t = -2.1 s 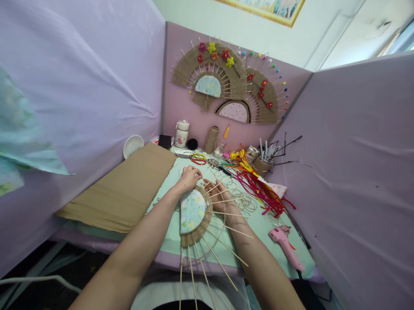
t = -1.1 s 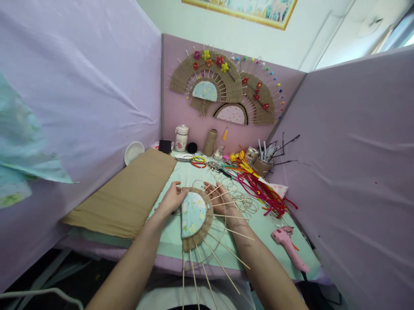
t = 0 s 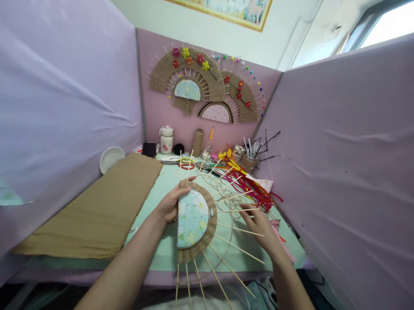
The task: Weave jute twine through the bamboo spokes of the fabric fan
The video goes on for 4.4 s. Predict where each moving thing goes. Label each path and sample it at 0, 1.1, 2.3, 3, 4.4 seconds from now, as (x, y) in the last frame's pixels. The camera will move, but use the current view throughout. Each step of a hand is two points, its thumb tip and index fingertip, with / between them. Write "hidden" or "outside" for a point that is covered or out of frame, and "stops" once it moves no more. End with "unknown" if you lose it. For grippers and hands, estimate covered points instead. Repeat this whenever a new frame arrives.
pink hot glue gun: (279, 239) (306, 210) (221, 180) stops
right hand: (241, 209)/(240, 206) (300, 219)/(288, 207) (222, 181)/(217, 192) stops

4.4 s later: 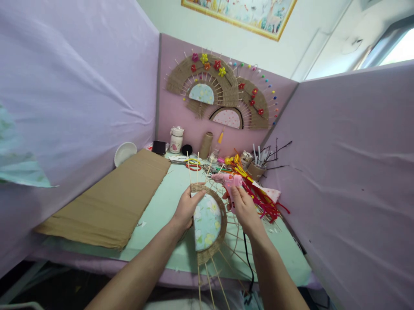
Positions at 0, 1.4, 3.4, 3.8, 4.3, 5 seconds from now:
fabric fan with bamboo spokes: (210, 222) (197, 220) (198, 212) (203, 214) (206, 215) (208, 214)
pink hot glue gun: (230, 183) (278, 245) stops
loose jute twine: (232, 220) (241, 212) (231, 205) (237, 208) (230, 206) (230, 207)
left hand: (207, 190)/(204, 184) (210, 188)/(212, 189) (203, 185)/(203, 183) stops
right hand: (231, 185)/(226, 196) (217, 187)/(214, 182) (243, 183)/(243, 185) (226, 167)/(224, 169) (205, 171)/(207, 176) (204, 173)/(204, 176)

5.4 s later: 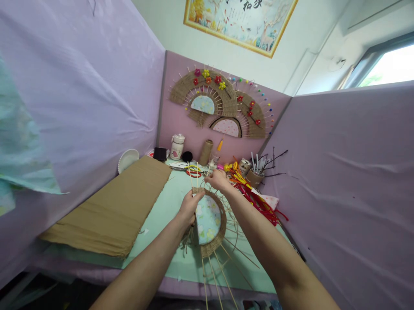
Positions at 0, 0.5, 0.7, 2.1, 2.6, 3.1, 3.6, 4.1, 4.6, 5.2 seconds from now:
fabric fan with bamboo spokes: (210, 221) (209, 220) (206, 220) (206, 222) (199, 216) (183, 221) (188, 221) (189, 221) stops
pink hot glue gun: (285, 247) (285, 247) (285, 247) (315, 226) (323, 230) (268, 197) (248, 197) (246, 197) (242, 199) (237, 200)
loose jute twine: (232, 215) (231, 214) (238, 215) (225, 201) stops
left hand: (207, 192)/(204, 188) (206, 191)/(204, 189) (204, 192)/(202, 190) (205, 192)/(206, 187) (199, 186)/(200, 188) (203, 189)/(209, 189) (205, 192)/(210, 192) stops
right hand: (206, 179)/(206, 183) (208, 170)/(208, 174) (233, 165)/(229, 164) (301, 230)/(292, 223) (316, 232)/(303, 227) (255, 202)/(240, 200) (240, 200)/(228, 203) stops

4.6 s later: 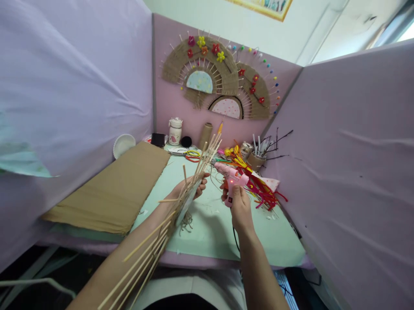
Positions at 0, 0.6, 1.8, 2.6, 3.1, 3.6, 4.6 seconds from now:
fabric fan with bamboo spokes: (186, 204) (186, 205) (186, 204) (183, 204) (196, 203) (192, 208) (168, 218)
pink hot glue gun: (233, 178) (232, 179) (231, 178) (239, 181) (268, 223) (279, 231) (279, 231)
loose jute twine: (217, 181) (217, 181) (217, 181) (217, 181) (217, 181) (246, 195) (243, 188)
left hand: (202, 177)/(208, 175) (202, 178)/(207, 174) (202, 176)/(208, 175) (203, 176)/(207, 175) (214, 173)/(216, 175) (219, 179)/(221, 180) (202, 189)/(205, 192)
right hand: (235, 183)/(224, 186) (234, 183)/(223, 186) (234, 183)/(224, 184) (241, 185)/(231, 188) (269, 229)/(274, 229) (215, 192)/(211, 178) (241, 167)/(243, 165)

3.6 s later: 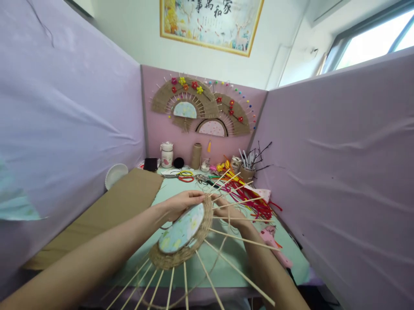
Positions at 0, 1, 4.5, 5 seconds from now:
fabric fan with bamboo spokes: (184, 232) (160, 246) (195, 229) (196, 230)
loose jute twine: (230, 211) (224, 204) (242, 216) (246, 216)
left hand: (207, 198)/(210, 198) (192, 211)/(197, 213) (211, 184)/(211, 191) (211, 184)/(211, 191)
right hand: (207, 212)/(203, 198) (228, 184)/(230, 181) (215, 192)/(214, 192) (216, 194)/(214, 193)

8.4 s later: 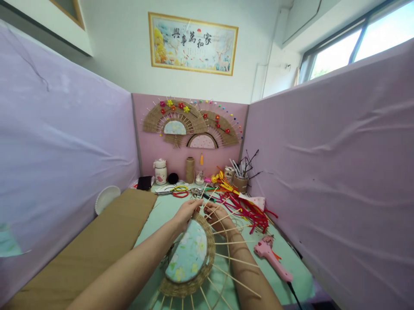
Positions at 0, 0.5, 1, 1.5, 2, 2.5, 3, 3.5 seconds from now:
left hand: (207, 199)/(202, 207) (204, 203)/(199, 209) (207, 207)/(200, 209) (205, 208)/(201, 210) (206, 208)/(202, 210) (206, 208)/(201, 210) (199, 199)/(202, 202) (195, 204)/(197, 204)
right hand: (205, 210)/(205, 207) (205, 209)/(207, 207) (207, 203)/(204, 202) (207, 203)/(203, 202) (208, 202)/(204, 202) (209, 201)/(205, 200) (206, 204)/(202, 202) (211, 204)/(208, 202)

